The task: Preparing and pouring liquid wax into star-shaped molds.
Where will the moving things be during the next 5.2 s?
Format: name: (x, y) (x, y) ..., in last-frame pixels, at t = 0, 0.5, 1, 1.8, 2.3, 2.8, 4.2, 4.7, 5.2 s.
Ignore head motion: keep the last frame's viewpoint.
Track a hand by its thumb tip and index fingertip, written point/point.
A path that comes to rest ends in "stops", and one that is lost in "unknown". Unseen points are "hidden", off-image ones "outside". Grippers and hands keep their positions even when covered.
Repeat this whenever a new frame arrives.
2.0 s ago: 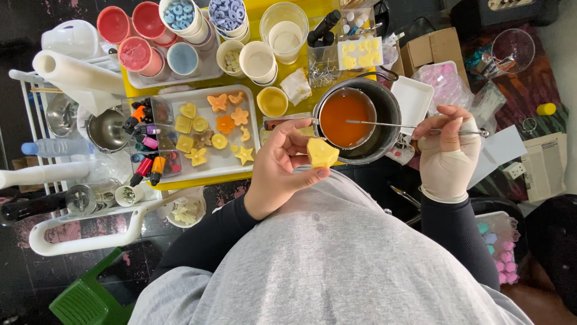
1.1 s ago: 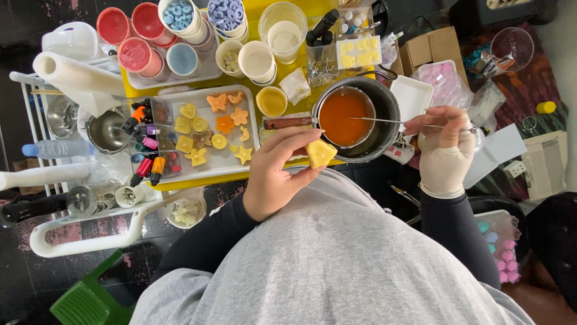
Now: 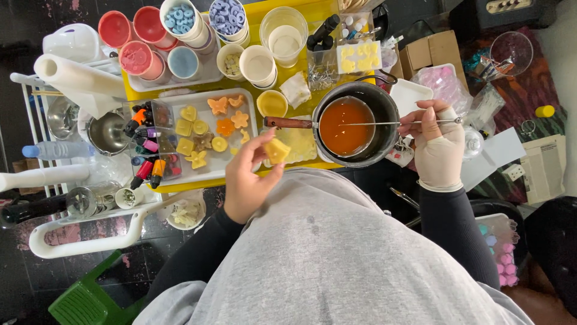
yellow bell-shaped wax piece: (277, 151) (220, 166) (218, 161) (220, 160) (219, 160) (223, 159) stops
long metal stirring spoon: (401, 123) (396, 121) (391, 124) (395, 124) (394, 124) (399, 121) (425, 141) (397, 129) (434, 129)
left hand: (282, 164)/(270, 135) (229, 173)/(212, 161) (228, 167)/(211, 157) (228, 169)/(214, 155) (227, 170)/(211, 154) (231, 169)/(214, 154) (290, 114)/(287, 113) stops
right hand: (432, 110)/(419, 105) (423, 108)/(413, 106) (417, 107)/(405, 110) (423, 111)/(403, 110) (419, 108)/(402, 107) (429, 109)/(414, 105) (470, 136)/(452, 131) (431, 118)/(419, 112) (474, 113)/(460, 114)

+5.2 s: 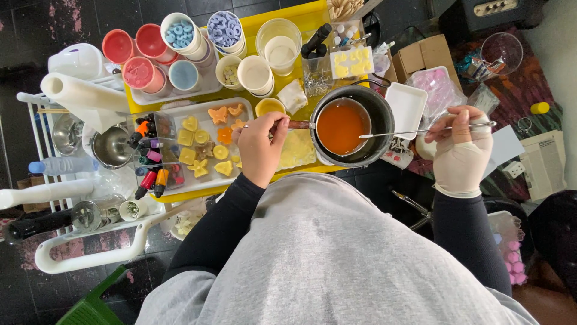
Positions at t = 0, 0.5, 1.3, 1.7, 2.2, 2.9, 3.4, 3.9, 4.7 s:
long metal stirring spoon: (427, 130) (394, 132) (428, 124) (400, 129) (433, 126) (430, 132) (424, 122) (399, 142) (382, 140)
right hand: (465, 113)/(452, 115) (424, 119)/(419, 112) (465, 114)/(460, 113) (429, 115)/(425, 111) (471, 113)/(463, 113) (462, 120)/(457, 119) (447, 123)/(434, 118) (407, 137)/(398, 134) (389, 135)/(380, 132)

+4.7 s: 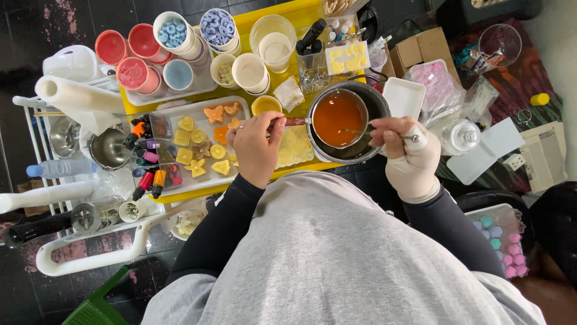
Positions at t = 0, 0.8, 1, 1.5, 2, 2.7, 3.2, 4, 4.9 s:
long metal stirring spoon: (379, 135) (392, 107) (381, 112) (394, 99) (383, 116) (386, 116) (397, 118) (397, 120) (388, 131)
left hand: (283, 120)/(280, 119) (283, 121)/(279, 120) (283, 121)/(279, 121) (284, 125)/(281, 125) (285, 124)/(282, 126) (289, 132)/(278, 118) (310, 141)/(307, 143) (317, 157)/(312, 151) (333, 130)/(333, 131)
right hand: (386, 129)/(377, 126) (405, 92)/(393, 95) (390, 104)/(379, 105) (403, 89)/(391, 92) (388, 108)/(377, 112) (399, 107)/(388, 109) (422, 113)/(410, 116) (422, 118)/(409, 119) (407, 130)/(396, 132)

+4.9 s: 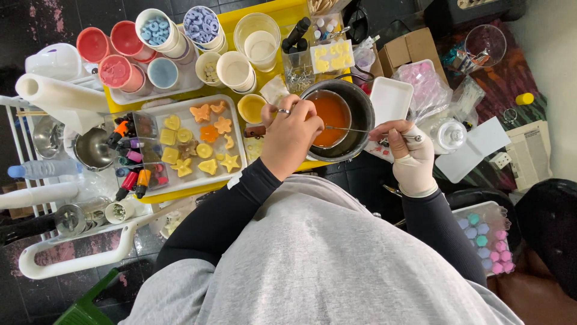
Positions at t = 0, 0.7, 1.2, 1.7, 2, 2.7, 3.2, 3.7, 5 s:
long metal stirring spoon: (371, 132) (372, 131) (373, 120) (355, 121) (353, 113) (355, 115) (348, 124) (369, 111) (365, 105)
left hand: (318, 130)/(317, 131) (318, 128)/(322, 127) (269, 123)/(264, 120) (263, 130)/(257, 122) (260, 129)/(257, 122) (261, 129)/(258, 123) (261, 129)/(258, 121) (261, 129)/(258, 122) (188, 178)/(168, 171)
right hand: (391, 131)/(380, 132) (391, 130)/(380, 132) (382, 119)/(373, 118) (363, 120)/(352, 119) (362, 113)/(350, 113) (365, 113)/(352, 113) (361, 114)/(349, 113) (379, 101)/(367, 99) (377, 97)/(369, 98)

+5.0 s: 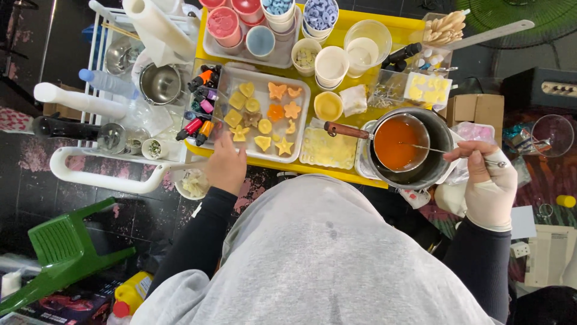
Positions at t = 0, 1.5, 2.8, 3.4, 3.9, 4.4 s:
yellow angel-shaped wax piece: (239, 133) (345, 157) (363, 177) (363, 179) (379, 181) (386, 178)
long metal stirring spoon: (455, 154) (430, 175) (444, 177) (444, 176) (451, 180) (439, 173)
left hand: (244, 149)/(230, 135) (337, 167)/(333, 133) (360, 198)/(372, 156) (365, 207)/(364, 162) (369, 187)/(370, 168) (374, 189)/(372, 185)
right hand: (473, 152)/(461, 150) (445, 179)/(432, 174) (450, 180)/(440, 174) (463, 181)/(450, 176) (465, 181)/(452, 176) (453, 182)/(441, 178)

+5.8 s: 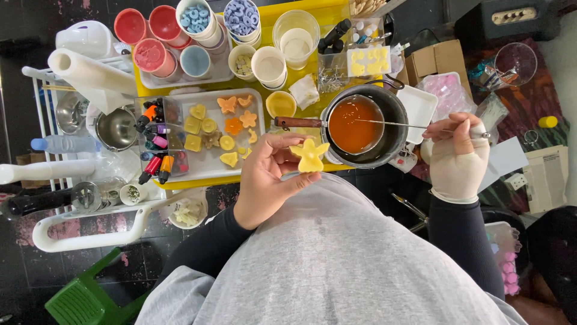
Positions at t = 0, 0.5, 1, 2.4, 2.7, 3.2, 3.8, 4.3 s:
yellow angel-shaped wax piece: (309, 155) (313, 154) (310, 152) (286, 145) (245, 139) (218, 153) (211, 153) (212, 154)
long metal stirring spoon: (422, 127) (438, 137) (429, 133) (454, 134) (387, 174) (294, 157) (258, 134) (254, 121)
left hand: (314, 178)/(299, 143) (316, 174)/(304, 145) (313, 171)/(301, 144) (291, 165)/(275, 138) (255, 157)/(233, 134) (226, 171)/(206, 147) (218, 171)/(201, 145) (217, 170)/(201, 145)
right hand: (467, 124)/(453, 122) (479, 128)/(466, 123) (466, 124)/(455, 114) (528, 141)/(492, 130) (446, 204)/(416, 184) (284, 195)/(279, 182) (267, 145)/(257, 135) (262, 132)/(256, 119)

